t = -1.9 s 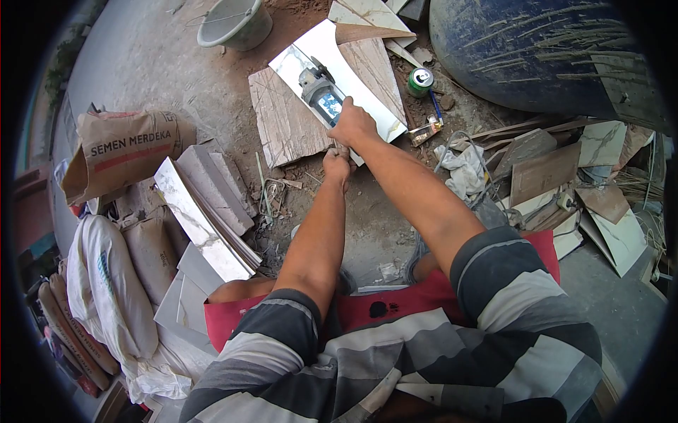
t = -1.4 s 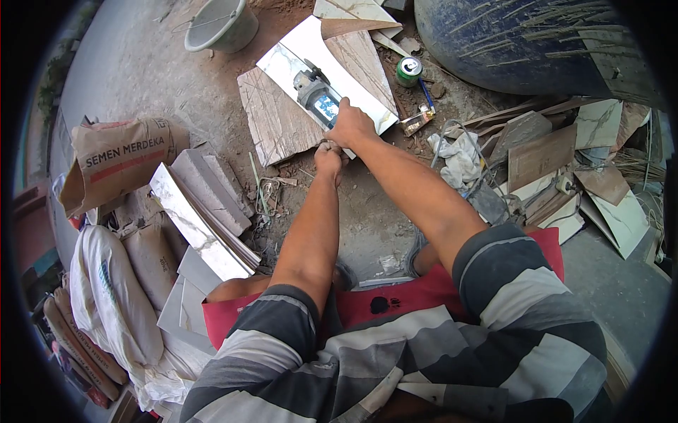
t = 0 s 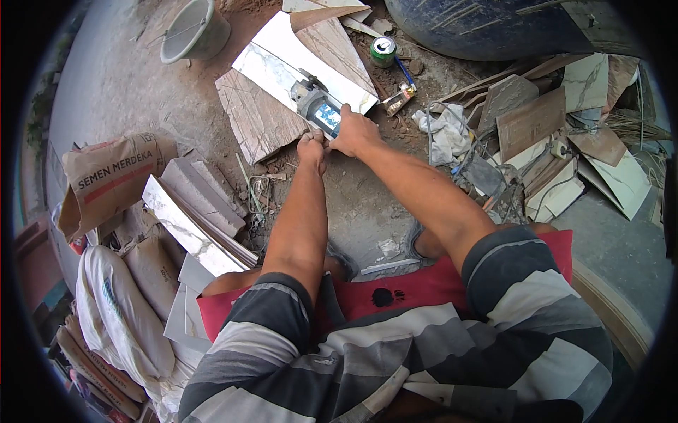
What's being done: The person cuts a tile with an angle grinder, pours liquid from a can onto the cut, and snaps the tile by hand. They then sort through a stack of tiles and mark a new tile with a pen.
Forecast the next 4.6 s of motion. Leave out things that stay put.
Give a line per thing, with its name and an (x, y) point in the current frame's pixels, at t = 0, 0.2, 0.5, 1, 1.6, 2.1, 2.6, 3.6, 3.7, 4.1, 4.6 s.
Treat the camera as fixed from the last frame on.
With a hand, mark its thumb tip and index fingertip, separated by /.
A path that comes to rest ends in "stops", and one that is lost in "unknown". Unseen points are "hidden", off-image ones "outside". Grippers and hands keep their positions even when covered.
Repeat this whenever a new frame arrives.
blue angle grinder: (322, 111) (326, 115) (332, 119) (340, 126) (349, 134) (358, 141) (363, 144) (358, 106) (351, 92) (342, 84) (345, 83)
left hand: (319, 129)/(322, 133) (318, 129)/(322, 133) (318, 128)/(322, 132) (319, 130)/(322, 133) (319, 129)/(323, 132) (318, 128)/(322, 132) (318, 128)/(323, 131) (308, 101)/(327, 100) (318, 86)/(340, 84) (339, 79)/(345, 83) (354, 82)/(346, 81)
right hand: (335, 146)/(349, 117) (338, 149)/(352, 120) (344, 152)/(359, 124) (352, 159)/(366, 132) (362, 167)/(375, 140) (372, 174)/(384, 143) (375, 177)/(388, 152) (367, 143)/(382, 115) (359, 129)/(378, 103) (348, 120)/(370, 96) (348, 113)/(373, 90)

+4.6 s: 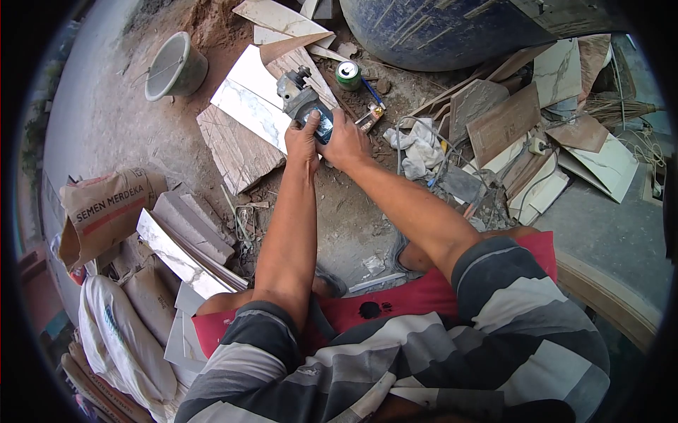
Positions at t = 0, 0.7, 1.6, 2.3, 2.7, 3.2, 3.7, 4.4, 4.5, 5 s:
blue angle grinder: (310, 112) (289, 123) (290, 111) (290, 113) (321, 96) (346, 84) (354, 83) (345, 89) stops
green drink can: (349, 76) (343, 76) outside outside outside stops
white tile strip with broad grey vein: (257, 113) (257, 113) (257, 113) (257, 113) (257, 113) (266, 120) (263, 125) (225, 141) (204, 155) (151, 270)
left hand: (318, 110)/(312, 110) (275, 118)/(282, 111) (280, 110)/(291, 104) (284, 112)/(294, 106) (319, 88)/(323, 89) (291, 152)/(284, 157) (291, 163)/(298, 163) (205, 186)/(219, 185) (190, 192)/(206, 194) (173, 319)/(182, 310)
right hand: (316, 140)/(337, 116) (340, 91)/(342, 57) outside (312, 14)/(332, 12) (340, 134)/(347, 113) (360, 119)/(374, 100) (362, 117)/(378, 100) (356, 119)/(371, 101) stops

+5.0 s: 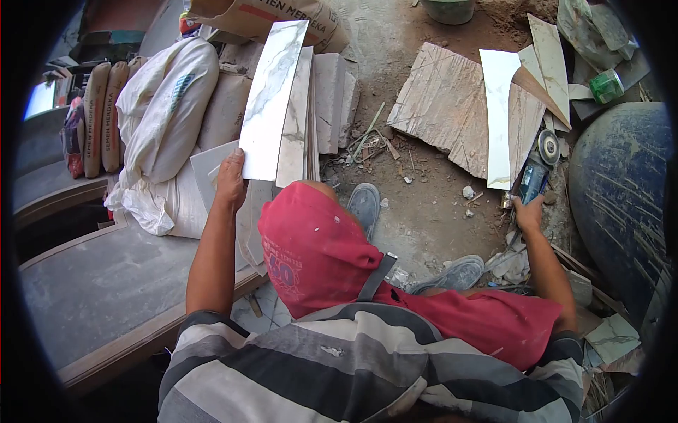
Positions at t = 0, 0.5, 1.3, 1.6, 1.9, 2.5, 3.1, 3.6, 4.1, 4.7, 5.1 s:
white tile strip with broad grey vein: (270, 97) (272, 119) (356, 62) (357, 73) (335, 85) (279, 110) (278, 112) (315, 105) stops
curved white tile offcut: (498, 116) (498, 116) (498, 116) (498, 116) (498, 116) (498, 116) (498, 116) (498, 116) (498, 106) (504, 110) (540, 88)
white tile strip with thin veins: (296, 118) (296, 118) (296, 118) (292, 106) (294, 108) (240, 121) (252, 115) (323, 69) (425, 104) stops
left hand: (240, 148)/(255, 149) (253, 169)/(267, 168) (324, 110)/(329, 106) (313, 126)/(277, 105) (311, 125)/(279, 106) (260, 133)/(225, 127) (268, 129)/(233, 120) (338, 67)/(308, 32) (444, 117)/(415, 86) (442, 120)/(417, 89) (446, 117)/(421, 87)
right hand: (516, 198)/(536, 196) (517, 201)/(537, 192) (374, 77)/(379, 74) (380, 88)/(383, 86) (362, 105)/(364, 103) (297, 130)/(304, 127) (303, 137)/(317, 134) (414, 125)/(423, 119) (484, 176)/(512, 151) (500, 184)/(518, 152) (550, 157)/(560, 118)

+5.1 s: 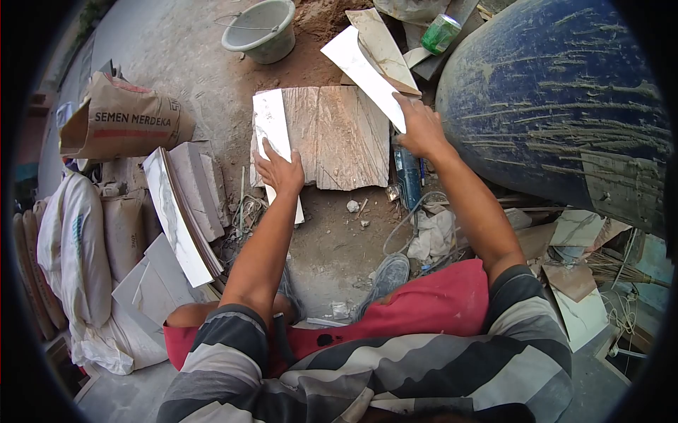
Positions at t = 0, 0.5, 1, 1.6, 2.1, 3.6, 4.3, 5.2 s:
curved white tile offcut: (369, 77) (378, 55) (372, 52) (370, 70) stops
pointed white tile with gold veins: (381, 44) (381, 44) (381, 44) (375, 30) (372, 2) (296, 168) (333, 132) (335, 154)
left hand: (295, 154)/(261, 140) (291, 160)/(260, 148) (288, 170)/(259, 159) (263, 197)/(236, 192) (265, 177)/(239, 171) (231, 135)/(247, 134) (237, 68)/(241, 71) (246, 120)/(243, 131)
right hand: (405, 133)/(397, 94) (422, 90)/(408, 68) (399, 61)/(400, 60) (392, 40)/(393, 38) outside (347, 192)/(325, 134) (323, 165)/(360, 135) (293, 203)/(307, 197)

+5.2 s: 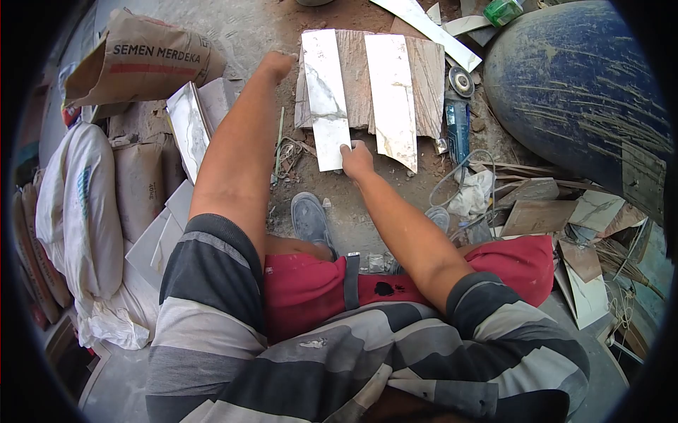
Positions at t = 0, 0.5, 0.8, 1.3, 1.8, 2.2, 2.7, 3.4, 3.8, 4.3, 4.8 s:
white tile strip with thin veins: (326, 99) (348, 88) (387, 95) (394, 102) (396, 101) (394, 94) (392, 102) (393, 101) (393, 102) (392, 104) (390, 107)
left hand: (297, 56)/(291, 67) (331, 56)/(335, 63) (372, 79)/(367, 82) (384, 93)/(374, 92) (384, 89)/(373, 88) (387, 94)/(373, 92) (351, 141)/(352, 142) (363, 137)/(370, 146) (382, 141)/(379, 143) (382, 144)/(379, 143) (383, 147)/(374, 141)
right hand: (341, 147)/(354, 142) (359, 140)/(356, 138) (398, 149)/(401, 148) (405, 156)/(408, 156) (404, 153)/(419, 147) (400, 137)/(419, 124) (375, 136)/(407, 112) (375, 127)/(409, 107) (373, 38)/(378, 29) (375, 39)/(376, 32) (363, 44)/(377, 34)

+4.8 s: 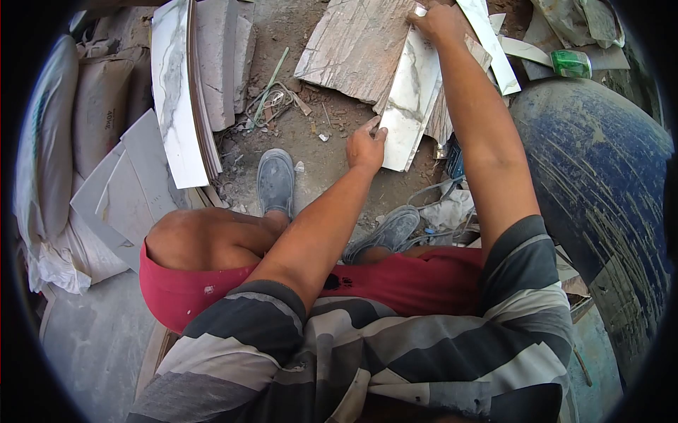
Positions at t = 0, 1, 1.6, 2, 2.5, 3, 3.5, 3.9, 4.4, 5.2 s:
blue pen: hidden hidden hidden hidden (480, 142) (488, 132) (478, 50) (461, 31) (444, 85) (465, 50)
left hand: (386, 134)/(377, 122) (381, 139)/(374, 127) (382, 139)/(377, 131) (386, 123)/(379, 106) (411, 83)/(427, 54) stops
right hand: (414, 16)/(433, 13) (412, 18)/(428, 11) (413, 19)/(431, 14) (488, 47)/(496, 43) (485, 147)/(485, 146) (481, 141)/(484, 144) (477, 60)/(480, 58) (466, 42)/(462, 39) (448, 98)/(447, 95) (464, 61)/(465, 57)

